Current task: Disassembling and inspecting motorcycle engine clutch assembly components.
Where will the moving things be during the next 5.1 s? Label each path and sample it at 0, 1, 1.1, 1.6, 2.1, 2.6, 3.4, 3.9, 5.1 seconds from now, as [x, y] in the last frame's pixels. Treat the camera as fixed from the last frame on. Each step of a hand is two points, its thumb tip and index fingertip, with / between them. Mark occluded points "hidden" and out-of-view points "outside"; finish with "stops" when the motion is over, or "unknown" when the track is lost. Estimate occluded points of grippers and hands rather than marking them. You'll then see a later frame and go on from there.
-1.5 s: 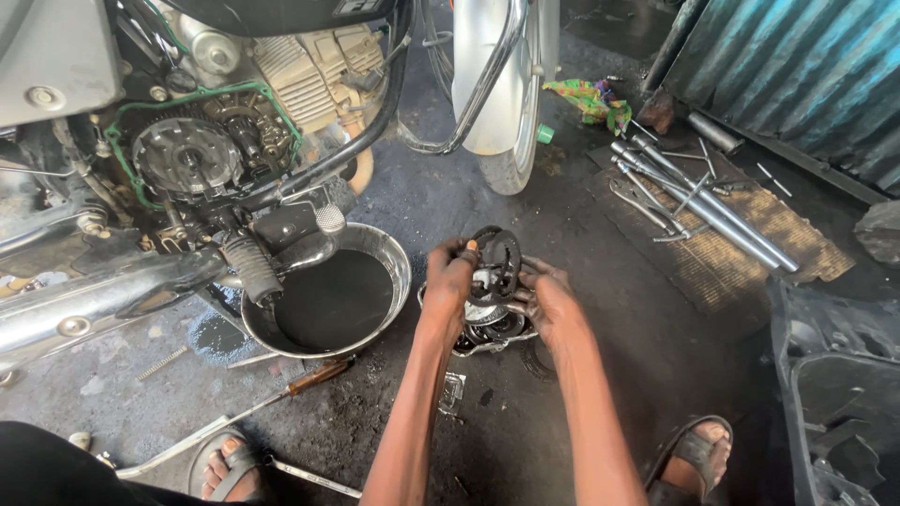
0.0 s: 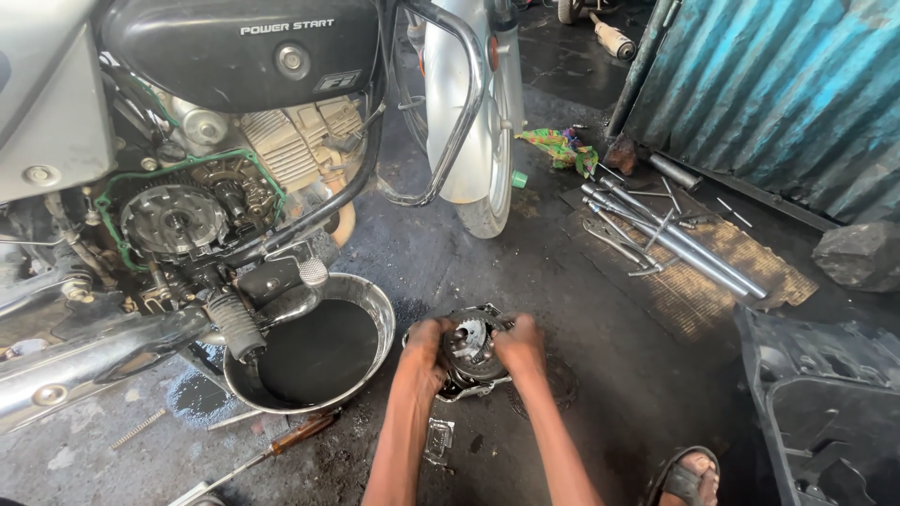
stack of clutch plate rings: [474, 353] [468, 341] [468, 342] [463, 341] [466, 350] [438, 360] stops
left hand: [448, 324]/[455, 322] [444, 336]/[442, 324] [442, 335]/[439, 324] [433, 342]/[432, 334] [438, 344]/[432, 335] [326, 273]/[295, 229] [369, 291]/[366, 277] [522, 343]/[502, 305] [507, 314]/[475, 278]
right hand: [498, 331]/[502, 321] [502, 336]/[503, 327] [501, 339]/[500, 328] [495, 343]/[496, 330] [493, 346]/[492, 333] [539, 343]/[551, 340] [574, 323]/[582, 328] [591, 260]/[608, 272] [543, 285]/[550, 269]

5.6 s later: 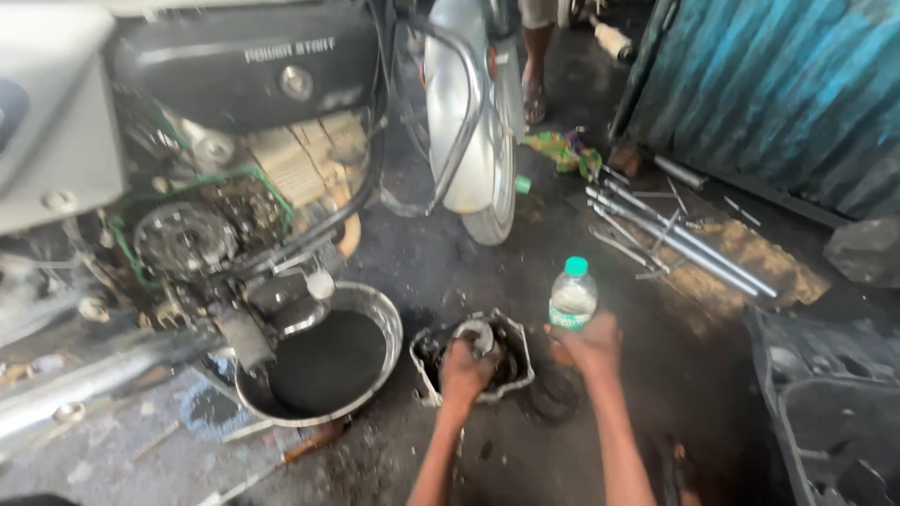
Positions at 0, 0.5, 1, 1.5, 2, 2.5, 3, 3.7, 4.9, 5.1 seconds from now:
stack of clutch plate rings: [456, 360] [460, 371] [464, 363] [436, 364] [437, 349] [439, 345] [434, 360] [488, 355] [421, 380] [425, 381]
round silver clutch hub: [475, 339] [475, 339] [475, 339] [475, 339] [475, 339] [475, 339] [475, 339] [475, 339] [475, 339] [477, 368]
plastic bottle with green cap: [571, 305] [578, 361] [579, 370] [594, 371] [590, 373] [603, 373] [588, 385] stops
left hand: [498, 356]/[478, 336] [480, 402]/[463, 384] [479, 399]/[450, 357] [448, 365]/[441, 357] [442, 352]/[442, 336] [448, 350]/[447, 339] [442, 345]/[442, 346] [455, 344]/[451, 345] [400, 355]/[394, 357] [412, 361]/[414, 359]
right hand: [549, 329]/[564, 320] [565, 379]/[579, 372] [574, 383]/[589, 385] [586, 381]/[610, 377] [590, 385]/[609, 378] [601, 379]/[616, 389] [500, 355]/[493, 346] [513, 349]/[515, 335] [495, 369]/[505, 368] [481, 359]/[489, 358]

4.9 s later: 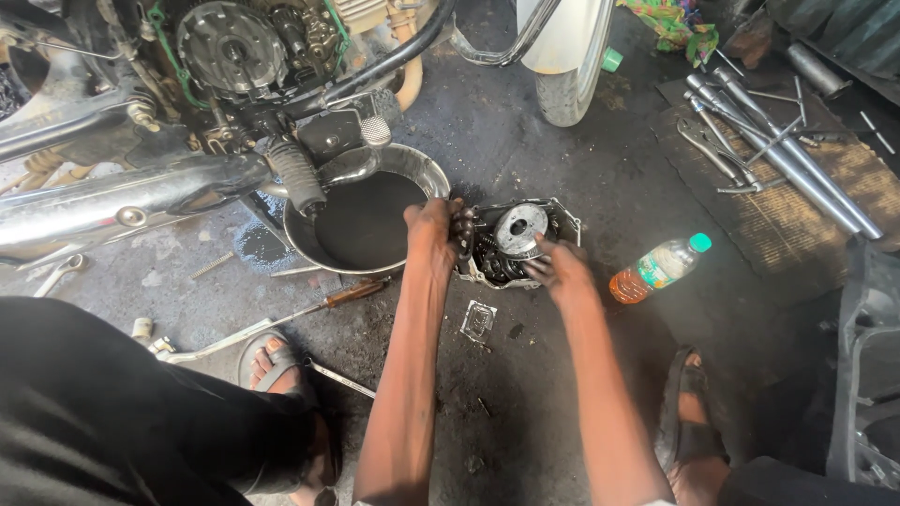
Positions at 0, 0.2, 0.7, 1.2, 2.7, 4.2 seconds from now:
stack of clutch plate rings: [461, 232] [464, 234] [448, 207] [462, 211] [461, 210] [482, 207]
round silver clutch hub: [522, 231] [524, 231] [625, 221] [567, 235] [498, 241] [498, 241]
dark metal baffle plate: hidden hidden [518, 231] [518, 231] [564, 209] [591, 196]
left hand: [444, 202]/[437, 203] [455, 211]/[458, 209] [433, 203]/[435, 195] [442, 194]/[439, 198] [435, 194]/[437, 198] [452, 189]/[455, 190]
right hand: [537, 240]/[546, 242] [524, 228]/[532, 229] [666, 220]/[663, 218] [605, 224]/[605, 224] [605, 225]/[587, 207] [616, 208]/[614, 197]

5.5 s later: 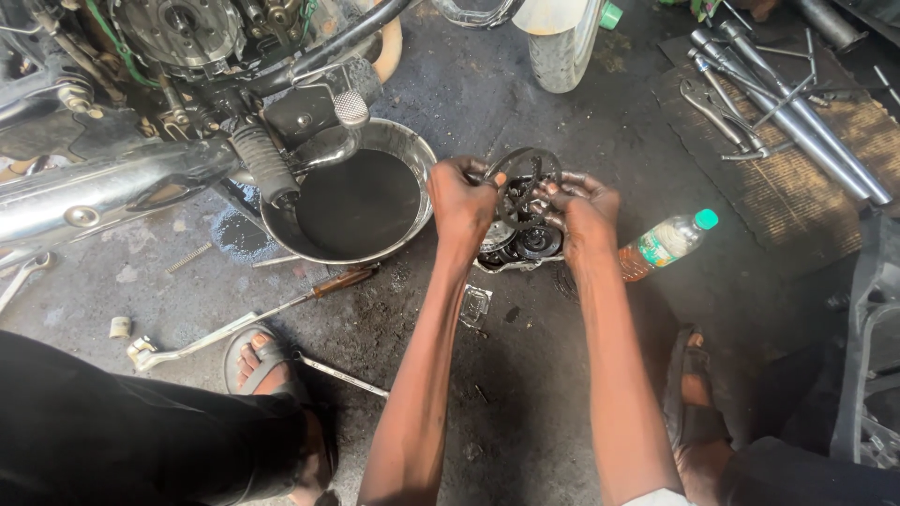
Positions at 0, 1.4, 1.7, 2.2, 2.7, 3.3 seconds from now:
stack of clutch plate rings: [523, 186] [580, 215] [571, 217] [573, 219] [554, 225] [508, 219]
round silver clutch hub: [496, 235] [469, 187] [444, 165] [476, 204] [488, 218] [445, 207]
left hand: [496, 177]/[492, 180] [468, 171]/[458, 161] [423, 167]/[427, 159] [465, 196]/[460, 188] [494, 205]/[477, 183] [512, 129]/[518, 101]
right hand: [549, 187]/[554, 175] [600, 187]/[596, 186] [587, 192]/[579, 188] [582, 203]/[586, 201] [582, 218]/[582, 216] [571, 144]/[564, 121]

